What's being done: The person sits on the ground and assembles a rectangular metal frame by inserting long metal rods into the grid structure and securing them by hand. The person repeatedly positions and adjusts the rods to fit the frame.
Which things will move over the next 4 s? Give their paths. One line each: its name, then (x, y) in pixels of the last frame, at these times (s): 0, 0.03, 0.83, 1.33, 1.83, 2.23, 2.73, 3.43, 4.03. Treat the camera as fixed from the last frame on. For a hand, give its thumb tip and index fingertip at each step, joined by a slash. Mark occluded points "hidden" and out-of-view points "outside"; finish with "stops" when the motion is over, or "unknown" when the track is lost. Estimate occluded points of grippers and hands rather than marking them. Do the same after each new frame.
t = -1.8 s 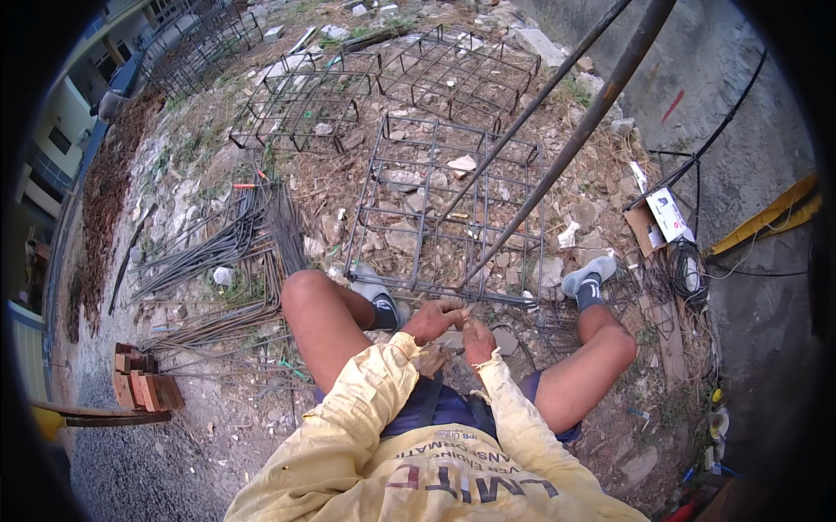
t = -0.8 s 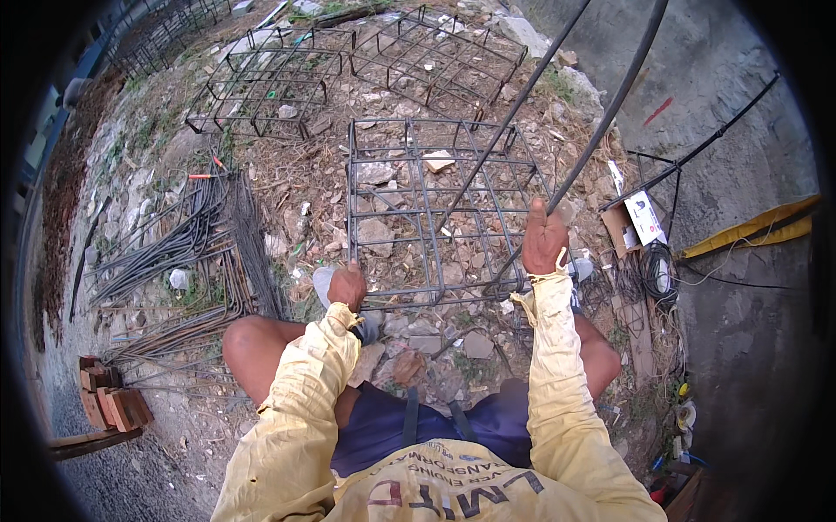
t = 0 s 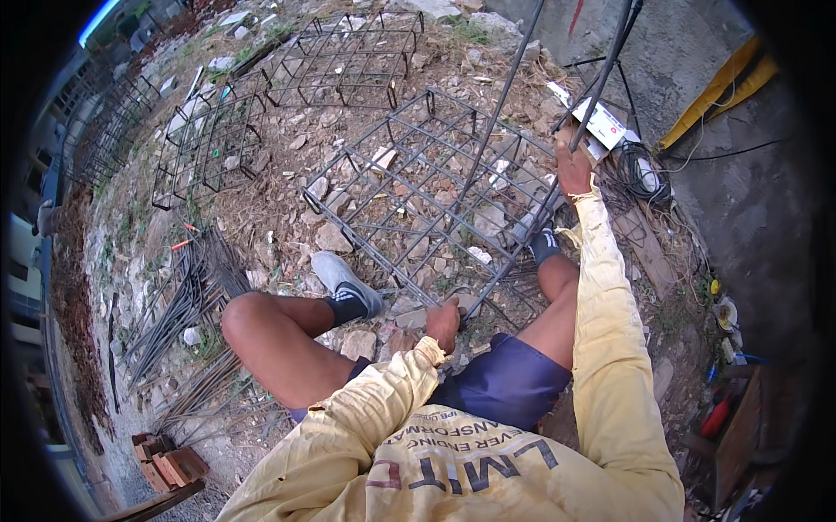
rectangular rebar cage: (434, 198) (437, 200) (414, 198) (414, 200) (421, 202) (418, 193) (407, 191) (414, 188) (417, 192)
long bent steel rod: (581, 130) (583, 137) (543, 136) (542, 163) (538, 189) (533, 186) (515, 191) (521, 189) (531, 181)
left hand: (454, 299)/(457, 310) (457, 300)/(460, 310) (451, 324)/(437, 331) (386, 237)/(377, 232) (394, 246)/(383, 232) (401, 250)/(388, 230) (399, 244)/(390, 231) (397, 242)/(396, 237) (404, 250)/(402, 246)
right hand: (554, 141)/(556, 159) (559, 146)/(560, 162) (482, 141)/(496, 133) (487, 137)/(487, 133) (495, 139)/(493, 135) (500, 129)/(486, 136) (512, 138)/(503, 139) (511, 143)/(500, 144) (510, 130)/(501, 134)

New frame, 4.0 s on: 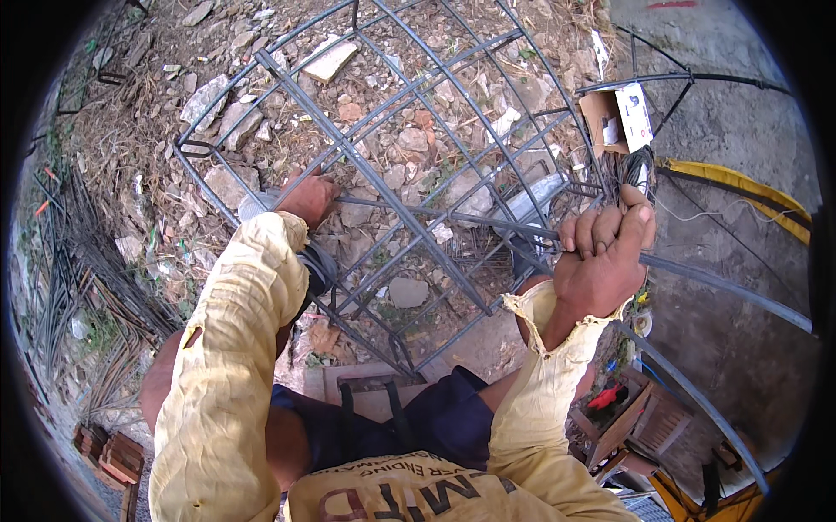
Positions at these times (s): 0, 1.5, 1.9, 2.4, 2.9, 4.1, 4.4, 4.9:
rectangular rebar cage: (396, 167) (360, 195) (380, 180) (368, 182) (376, 186) (391, 171) (393, 172) (392, 158)
long bent steel rod: (594, 244) (563, 190) (573, 215) (568, 213) (576, 227) (563, 221) stops
long bent steel rod: (653, 352) (653, 352) (653, 352) (653, 352) (653, 352) (630, 317) (614, 310) (614, 310)
left hand: (336, 206)/(332, 198) (285, 233)/(297, 236) (304, 198)/(293, 230) (290, 200)/(288, 225) (298, 199)/(299, 224) (292, 197)/(297, 215) stops
right hand: (650, 210)/(624, 188) (622, 157)/(589, 142) (641, 181)/(607, 158) (638, 181)/(603, 162) (643, 204)/(614, 186) (657, 320)/(634, 288) (424, 308)/(420, 302) (334, 191)/(334, 186)

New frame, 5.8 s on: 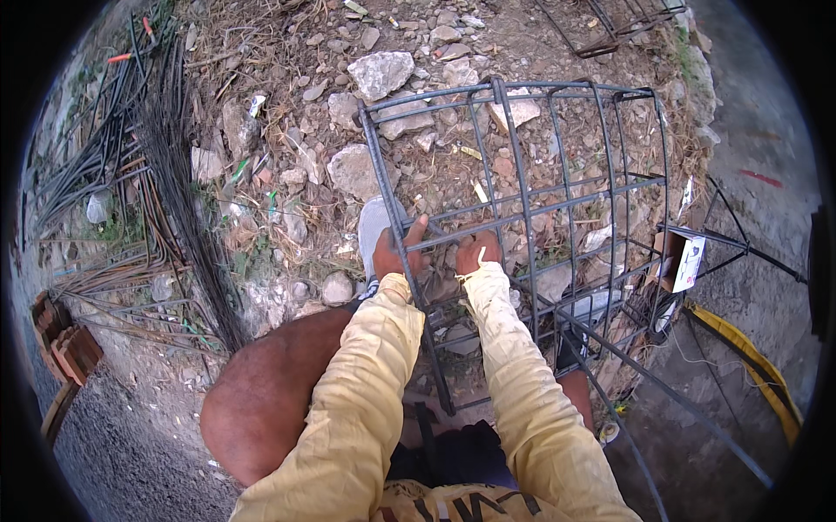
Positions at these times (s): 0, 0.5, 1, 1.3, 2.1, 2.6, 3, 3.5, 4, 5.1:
right hand: (467, 238)/(466, 230) (437, 214)/(443, 209) (427, 214)/(427, 212) (435, 219)/(434, 216) (419, 211)/(421, 204) (445, 206)/(449, 203) (426, 198)/(429, 192) (430, 199)/(437, 195) (443, 206)/(446, 205) (449, 236)/(446, 232)

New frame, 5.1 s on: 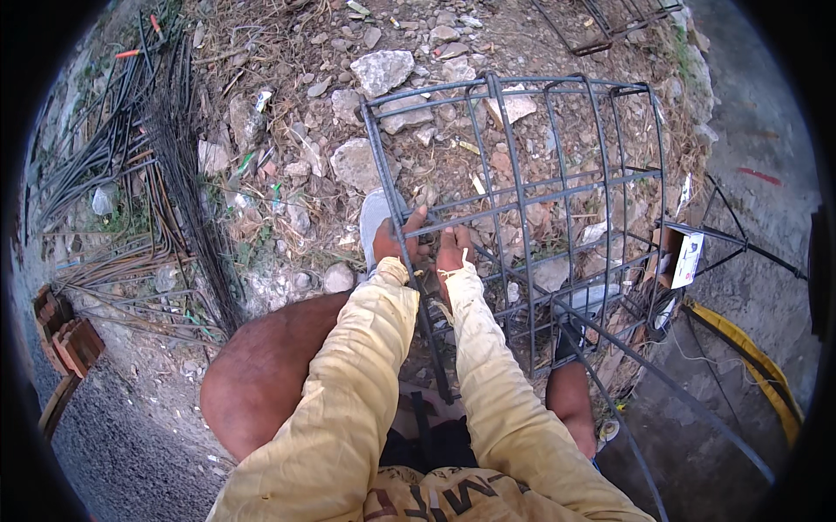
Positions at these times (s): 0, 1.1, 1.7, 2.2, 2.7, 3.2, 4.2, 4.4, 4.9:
long bent steel rod: (614, 342) (616, 340) (635, 346) stops
left hand: (421, 210)/(417, 228) (423, 208)/(417, 226) (418, 219)/(411, 232) (423, 217)/(409, 229) (420, 221)/(399, 235) (421, 224)/(401, 229) (423, 217)/(416, 224) stops
right hand: (447, 228)/(445, 224) (433, 236)/(432, 231) (417, 238)/(419, 233) (431, 229)/(433, 224) (437, 237)/(444, 225) (440, 231)/(438, 228) (430, 226)/(432, 224) stops

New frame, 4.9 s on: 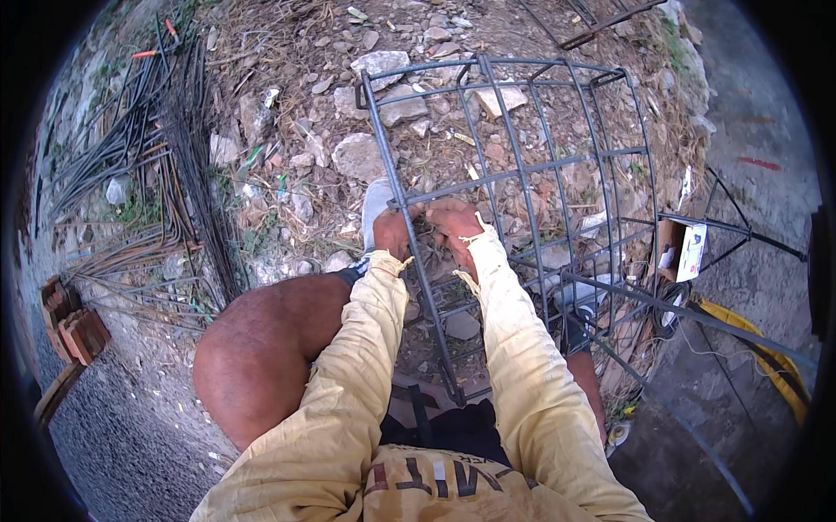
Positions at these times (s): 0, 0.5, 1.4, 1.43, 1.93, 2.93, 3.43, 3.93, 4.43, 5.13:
rectangular rebar cage: (522, 209) (520, 208) (511, 212) (512, 213) (517, 200) (499, 192) (495, 190) (502, 195) stops
long bent steel rod: (630, 295) (630, 295) (630, 295) (630, 295) (663, 318) (630, 233) (570, 202) (567, 225) stops
left hand: (420, 206)/(417, 208) (418, 205)/(417, 211) (407, 203)/(408, 215) (406, 204)/(408, 215) (374, 218)/(376, 219) (361, 167)/(356, 172) (403, 194)/(408, 187) (397, 199)/(406, 188) (400, 202)/(400, 200) (398, 193)/(398, 192)
right hand: (427, 212)/(428, 210) (427, 217)/(425, 211) (421, 219)/(420, 212) (422, 219)/(420, 212) (415, 210)/(414, 206) (399, 207)/(396, 207) (393, 210)/(394, 205) (422, 208)/(423, 199) stops

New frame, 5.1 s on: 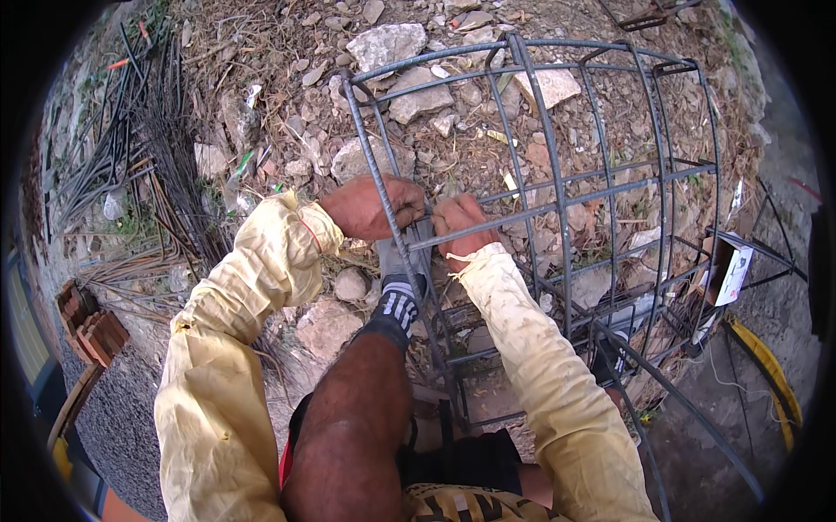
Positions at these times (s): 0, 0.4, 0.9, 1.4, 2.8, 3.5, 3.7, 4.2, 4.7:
left hand: (413, 214)/(414, 210) (413, 205)/(408, 201) (414, 192)/(417, 190) (430, 196)/(425, 191) (420, 216)/(426, 206) (438, 213)/(432, 212) (433, 210)/(429, 208) (424, 215)/(429, 210) (420, 227)/(428, 203)
right hand: (439, 222)/(442, 213) (439, 220)/(442, 210) (439, 221)/(447, 208) (438, 237)/(436, 233) (439, 218)/(435, 221) (439, 223)/(429, 224) (439, 226)/(434, 228) (429, 235)/(436, 217) (446, 227)/(446, 230)

